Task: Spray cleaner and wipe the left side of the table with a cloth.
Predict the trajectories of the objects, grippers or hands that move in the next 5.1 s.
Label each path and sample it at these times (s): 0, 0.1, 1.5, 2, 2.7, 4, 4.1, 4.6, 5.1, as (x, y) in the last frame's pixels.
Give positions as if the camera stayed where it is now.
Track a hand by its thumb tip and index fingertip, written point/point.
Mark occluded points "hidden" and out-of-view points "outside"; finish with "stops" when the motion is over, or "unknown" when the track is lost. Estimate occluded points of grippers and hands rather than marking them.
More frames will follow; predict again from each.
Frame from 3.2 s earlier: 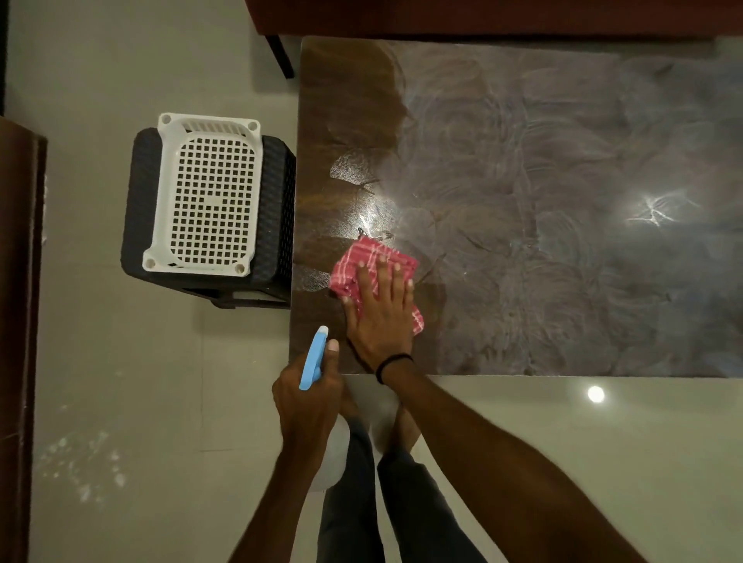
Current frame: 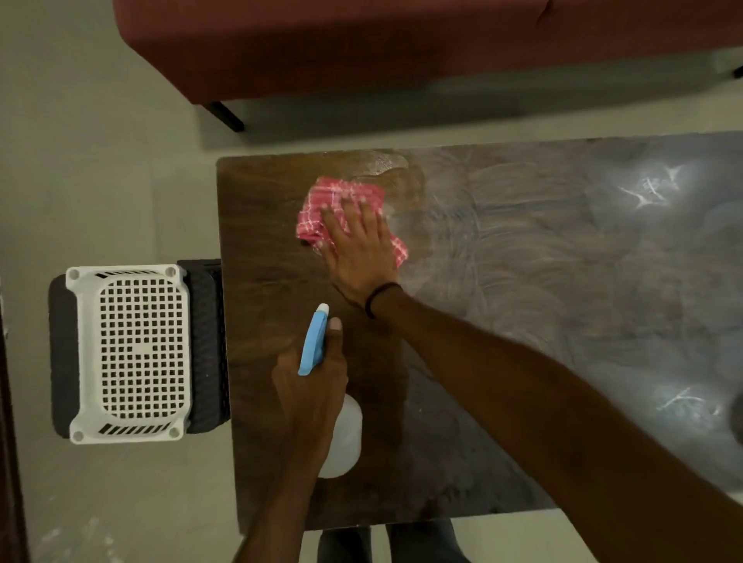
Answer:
red checkered cloth: (346, 218) (346, 189) hidden hidden (418, 253) (390, 427) (393, 399) (441, 441) (427, 476)
white spray bottle with blue trigger head: (326, 390) (335, 396) (319, 386) (323, 390) (329, 397) (307, 520) (309, 531) (325, 561) outside
left hand: (337, 319)/(340, 336) (347, 327)/(348, 351) (329, 324)/(328, 334) unknown
right hand: (323, 241)/(332, 205) (322, 215)/(329, 180) unknown

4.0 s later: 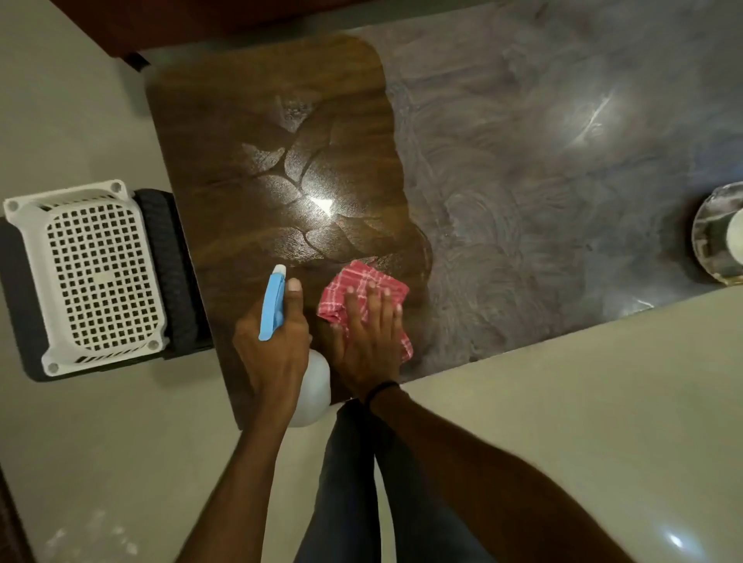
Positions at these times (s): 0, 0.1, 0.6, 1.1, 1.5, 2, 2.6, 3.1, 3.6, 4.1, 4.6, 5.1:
red checkered cloth: (365, 302) (362, 275) (414, 304) (407, 339) (443, 327) (453, 315) (465, 278) (442, 195) (410, 188) (426, 172) (438, 97) (412, 82)
white spray bottle with blue trigger head: (289, 346) (292, 354) (314, 384) (354, 402) (376, 389) (410, 351) (398, 347) (376, 318) (368, 265) (373, 216) (383, 185) (400, 179)
left hand: (293, 282)/(295, 311) (294, 289)/(295, 315) (316, 325)/(313, 344) (363, 339)/(359, 365) (391, 332)/(382, 355) (426, 292)/(419, 318) (413, 294)/(404, 316) (391, 267)/(382, 295) (376, 210)/(374, 239) (370, 156)/(373, 187) (373, 130)/(379, 151) (394, 125)/(392, 157)
right hand: (335, 324)/(355, 291) (339, 300)/(353, 263) (389, 316)/(414, 291) (385, 364)/(397, 329) (420, 348)/(432, 317) (428, 335)/(439, 305) (438, 291)/(461, 261) (415, 206)/(435, 183) (388, 208)/(400, 178) (409, 196)/(417, 167) (411, 114)/(427, 90) (395, 101)/(404, 76)

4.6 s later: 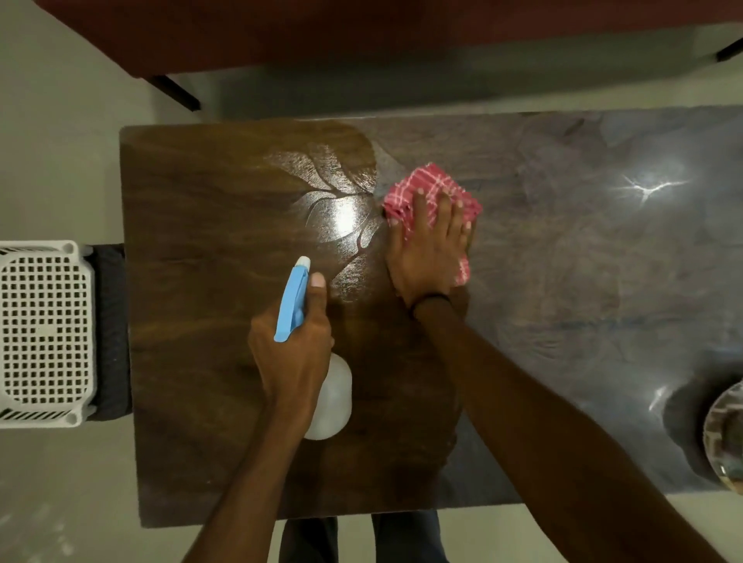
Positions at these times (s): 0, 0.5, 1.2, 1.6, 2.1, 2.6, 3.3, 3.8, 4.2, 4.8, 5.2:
red checkered cloth: (432, 209) (406, 186) (424, 140) (434, 166) (440, 279) (418, 173) (433, 208) (468, 242) (452, 306) (490, 379) (469, 423)
white spray bottle with blue trigger head: (310, 348) (340, 334) (358, 328) (371, 347) (408, 324) (358, 357) (375, 348) (371, 381) (369, 411) (366, 447) (369, 502)
left hand: (317, 278)/(315, 306) (347, 270)/(344, 295) (370, 256)/(360, 293) (385, 287)/(377, 313) (435, 257)/(424, 292) (298, 383)/(288, 409) (395, 288)/(384, 316) (391, 313)/(391, 344) (395, 345)/(387, 369) (394, 384)/(385, 396) (398, 448)/(375, 439)
right hand: (396, 222)/(422, 196) (382, 205)/(400, 176) (399, 158)/(416, 131) (409, 187)/(425, 157) (398, 298)/(419, 264) (392, 187)/(407, 150) (401, 223)/(421, 190) (438, 257)/(459, 227) (418, 320)/(441, 291) (455, 389)/(487, 366) (436, 435)/(466, 409)

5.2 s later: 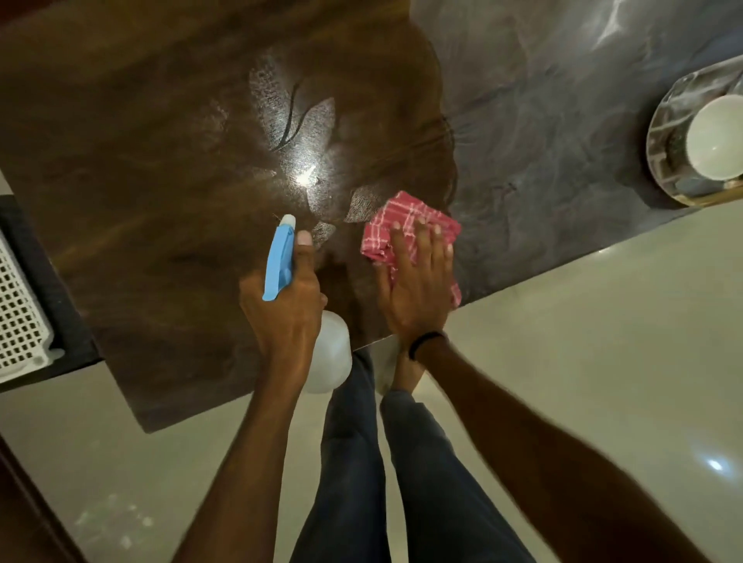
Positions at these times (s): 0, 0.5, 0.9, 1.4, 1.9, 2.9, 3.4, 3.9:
red checkered cloth: (411, 238) (412, 268) (439, 258) (442, 241) (493, 240) (489, 140) (458, 108) (443, 91)
white spray bottle with blue trigger head: (301, 304) (338, 333) (367, 313) (399, 309) (424, 296) (364, 227) (345, 169) (347, 129)
left hand: (302, 236)/(294, 253) (341, 264)/(331, 278) (377, 243)/(367, 263) (418, 241)/(405, 266) (455, 226)/(431, 254) (390, 155)/(382, 188) (366, 96)/(363, 125) (356, 40)/(354, 87)
right hand: (382, 261)/(404, 227) (379, 289)/(402, 253) (407, 278)/(427, 243) (410, 260)/(426, 224) (461, 251)/(486, 226) (454, 148)/(482, 120) (425, 123)/(447, 92) (416, 117)/(428, 80)

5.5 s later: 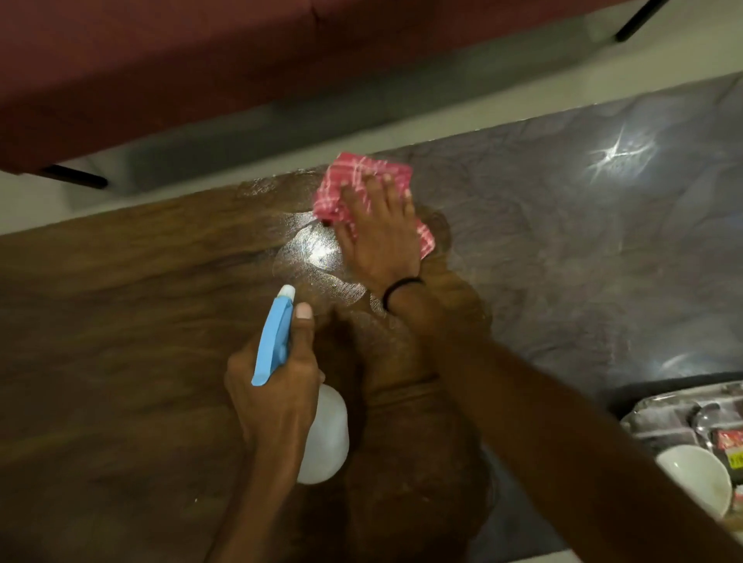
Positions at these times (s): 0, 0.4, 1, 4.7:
red checkered cloth: hidden (361, 177) (439, 263) (697, 129)
white spray bottle with blue trigger head: (296, 385) (320, 394) (360, 409) (685, 276)

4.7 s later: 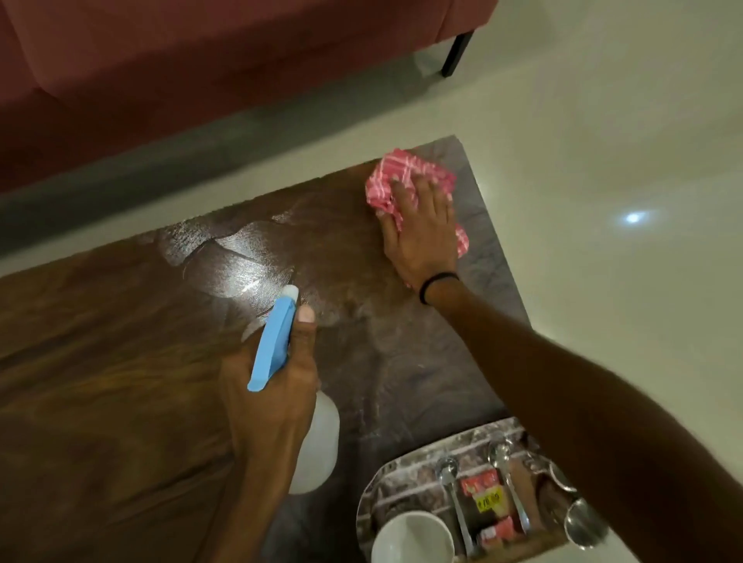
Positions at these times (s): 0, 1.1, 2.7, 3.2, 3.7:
red checkered cloth: (412, 195) (407, 235) (403, 228) (416, 157) (445, 202)
white spray bottle with blue trigger head: (291, 390) (429, 431) (619, 390) (619, 364) (600, 376)
left hand: (303, 311)/(303, 335) (406, 324)/(414, 364) (548, 347)/(565, 333) (544, 326)/(556, 328) (538, 341)/(547, 355)
right hand: (382, 207)/(396, 179) (387, 262)/(387, 226) (401, 260)/(378, 231) (405, 178)/(394, 150) (440, 234)/(423, 203)

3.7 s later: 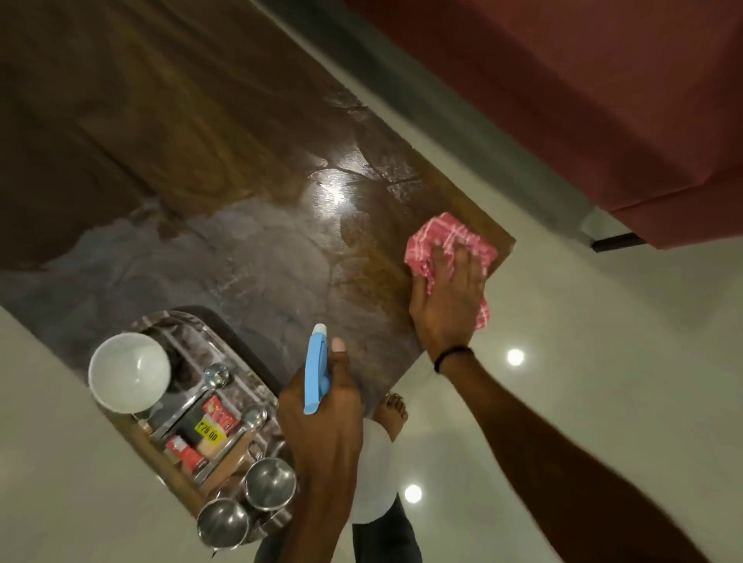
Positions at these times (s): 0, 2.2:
red checkered cloth: (450, 260) (341, 266)
white spray bottle with blue trigger head: (340, 423) (227, 377)
left hand: (341, 346)/(343, 380) (232, 308)/(240, 339)
right hand: (419, 269)/(441, 244) (316, 292)/(325, 252)

